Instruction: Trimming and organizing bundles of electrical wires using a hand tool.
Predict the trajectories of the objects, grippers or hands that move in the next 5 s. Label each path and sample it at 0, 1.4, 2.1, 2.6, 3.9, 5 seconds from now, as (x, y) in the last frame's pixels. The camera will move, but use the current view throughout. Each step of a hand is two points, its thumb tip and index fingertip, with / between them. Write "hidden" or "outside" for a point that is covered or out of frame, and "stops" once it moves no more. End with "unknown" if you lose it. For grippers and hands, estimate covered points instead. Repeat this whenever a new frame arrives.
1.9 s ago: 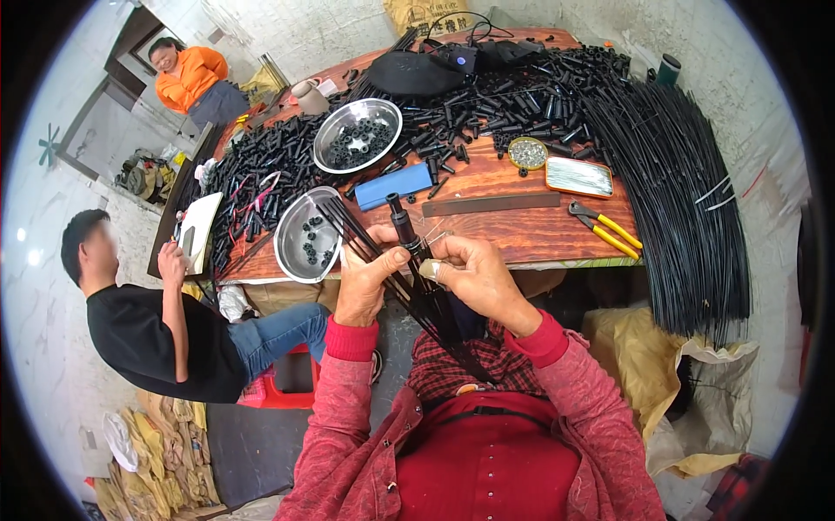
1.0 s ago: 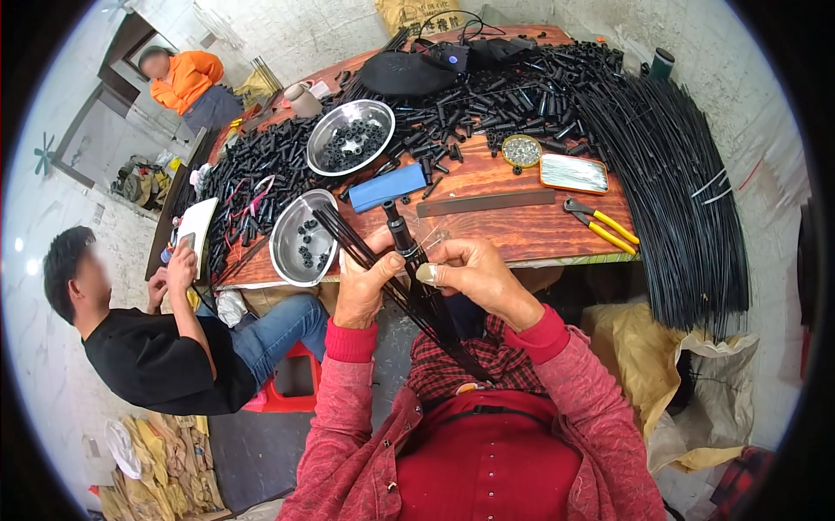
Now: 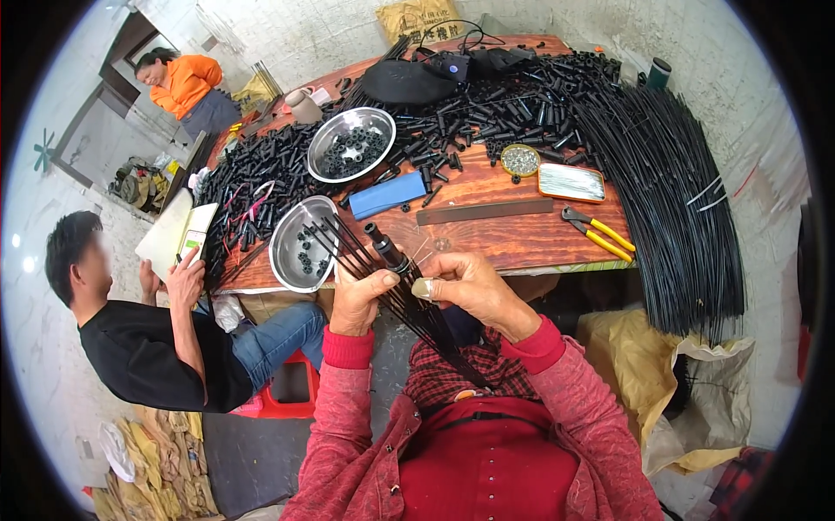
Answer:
bundle of black rods with wired plastic hub: (404, 294) (407, 279) (405, 287) (409, 284) (415, 283) (420, 282)
left hand: (395, 273)/(393, 248) (403, 254)/(395, 230) (405, 266)/(399, 235) (410, 265)/(407, 238) (423, 264)/(417, 233) (429, 267)/(421, 234)
right hand: (416, 287)/(420, 288) (423, 274)/(433, 273) (421, 281)/(426, 279) (424, 280)/(428, 275) (438, 260)/(450, 264) (440, 276)/(444, 268)

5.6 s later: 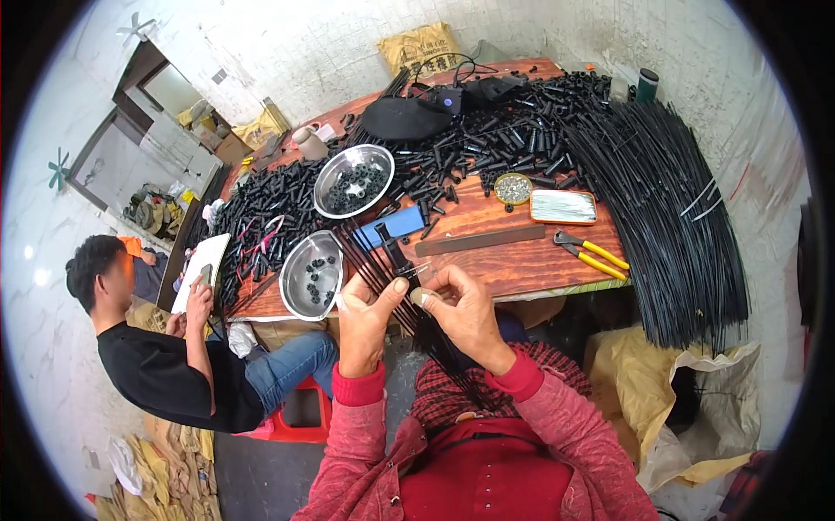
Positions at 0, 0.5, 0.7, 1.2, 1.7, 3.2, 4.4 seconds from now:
bundle of black rods with wired plastic hub: (407, 301) (396, 308) (399, 310) (389, 313) (384, 315) (394, 315) (392, 310)
left hand: (406, 279)/(396, 254) (401, 290)/(391, 262) (402, 296)/(396, 266) (399, 300)/(392, 269) (393, 299)/(386, 256) (416, 304)/(405, 269) (410, 295)/(402, 267)
right hand: (420, 291)/(432, 291) (412, 301)/(423, 294) (413, 303)/(423, 296) (412, 317)/(422, 305) (421, 328)/(417, 300) (449, 291)/(441, 276) (569, 270)/(579, 255)

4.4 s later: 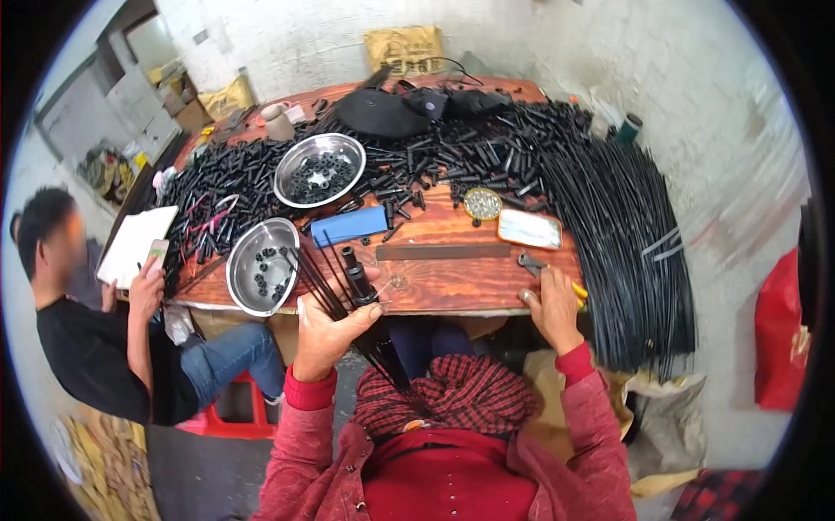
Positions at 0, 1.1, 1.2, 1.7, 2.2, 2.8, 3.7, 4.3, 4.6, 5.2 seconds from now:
bundle of black rods with wired plastic hub: (360, 319) (377, 328) (378, 328) (380, 328) (385, 326) (369, 328) (354, 331) stops
yellow-handled cutting pliers: (551, 277) (443, 325) (436, 327) (438, 319) (436, 327) (430, 329) (432, 327) (400, 287) (405, 287) (417, 299)
left hand: (381, 305)/(374, 274) (402, 320)/(398, 284) (404, 321)/(400, 285) (407, 323)/(404, 283) (405, 319)/(401, 280) (393, 314)/(389, 282) (376, 325)/(374, 286) (378, 325)/(377, 290) (377, 324)/(376, 290) (376, 319)/(376, 287)
right hand: (530, 294)/(542, 281) (465, 328)/(480, 331) (460, 331)/(481, 319) (472, 325)/(486, 307) (475, 328)/(478, 307) (461, 335)/(469, 315) (444, 335)/(454, 320) (409, 308)/(417, 292) (401, 311)/(412, 291) (403, 313)/(417, 303)

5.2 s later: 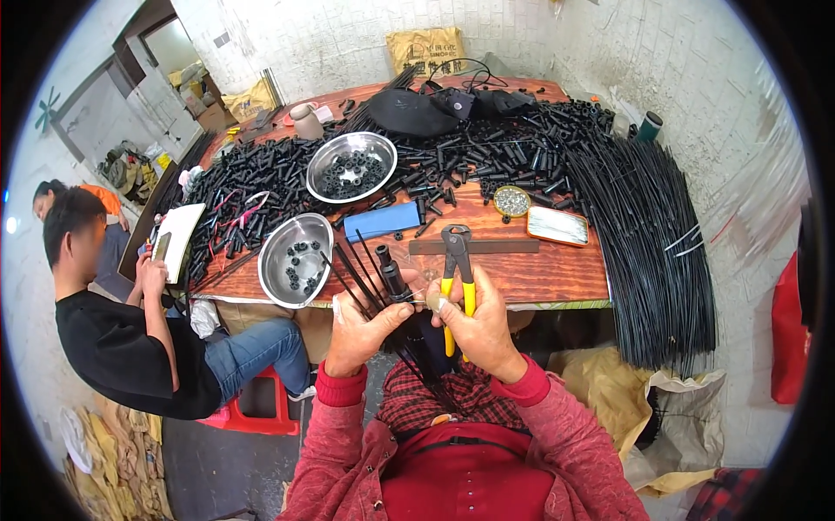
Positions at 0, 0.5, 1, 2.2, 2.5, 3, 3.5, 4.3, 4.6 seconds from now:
bundle of black rods with wired plastic hub: (390, 315) (395, 313) (379, 321) (392, 324) (392, 332) (395, 330) (395, 326) (396, 332) (396, 335)
yellow-handled cutting pliers: (458, 280) (452, 290) (519, 266) (471, 315) (471, 345) (479, 329) (476, 329) (480, 343) (474, 354)
left hand: (412, 306)/(411, 276) (416, 301)/(410, 273) (400, 311)/(394, 277) (411, 313)/(411, 279) (415, 323)/(415, 289) (415, 324)/(415, 290) (417, 321)/(415, 288) (419, 327)/(421, 291) (416, 331)/(418, 293)
right hand: (437, 302)/(451, 292) (432, 310)/(445, 301) (515, 304)/(502, 280) (494, 326)/(489, 312) (476, 334)/(499, 359) (485, 355)/(496, 322) (491, 362)/(504, 324) (508, 337)/(499, 364) (504, 337)/(477, 388)

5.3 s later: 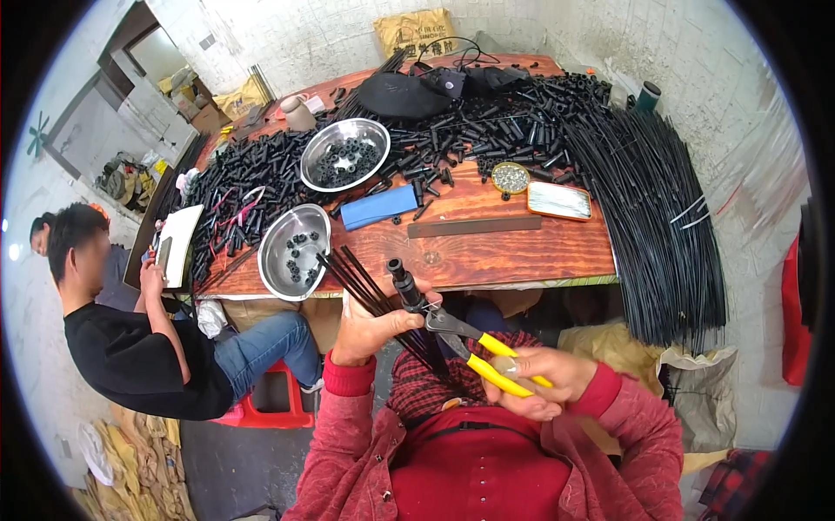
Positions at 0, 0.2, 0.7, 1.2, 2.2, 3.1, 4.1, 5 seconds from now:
bundle of black rods with wired plastic hub: (398, 324) (400, 324) (400, 319) (397, 318) (388, 313) (391, 286) (404, 300) (414, 291)
yellow-handled cutting pliers: (480, 353) (487, 340) (490, 322) (486, 325) (487, 316) (443, 224) (439, 244) (497, 224)
left hand: (421, 323)/(417, 283) (423, 320)/(423, 283) (423, 317)/(422, 279) (423, 314)/(420, 276) (411, 306)/(407, 274) (402, 277)/(396, 231) (419, 292)/(417, 255) (436, 279)/(427, 242)
right hand: (506, 359)/(489, 397) (510, 355)/(493, 365) (516, 337)/(501, 345) (511, 337)/(502, 347) (502, 333)/(493, 335) (426, 272)/(429, 215) (427, 286)/(421, 252) (474, 271)/(473, 223)

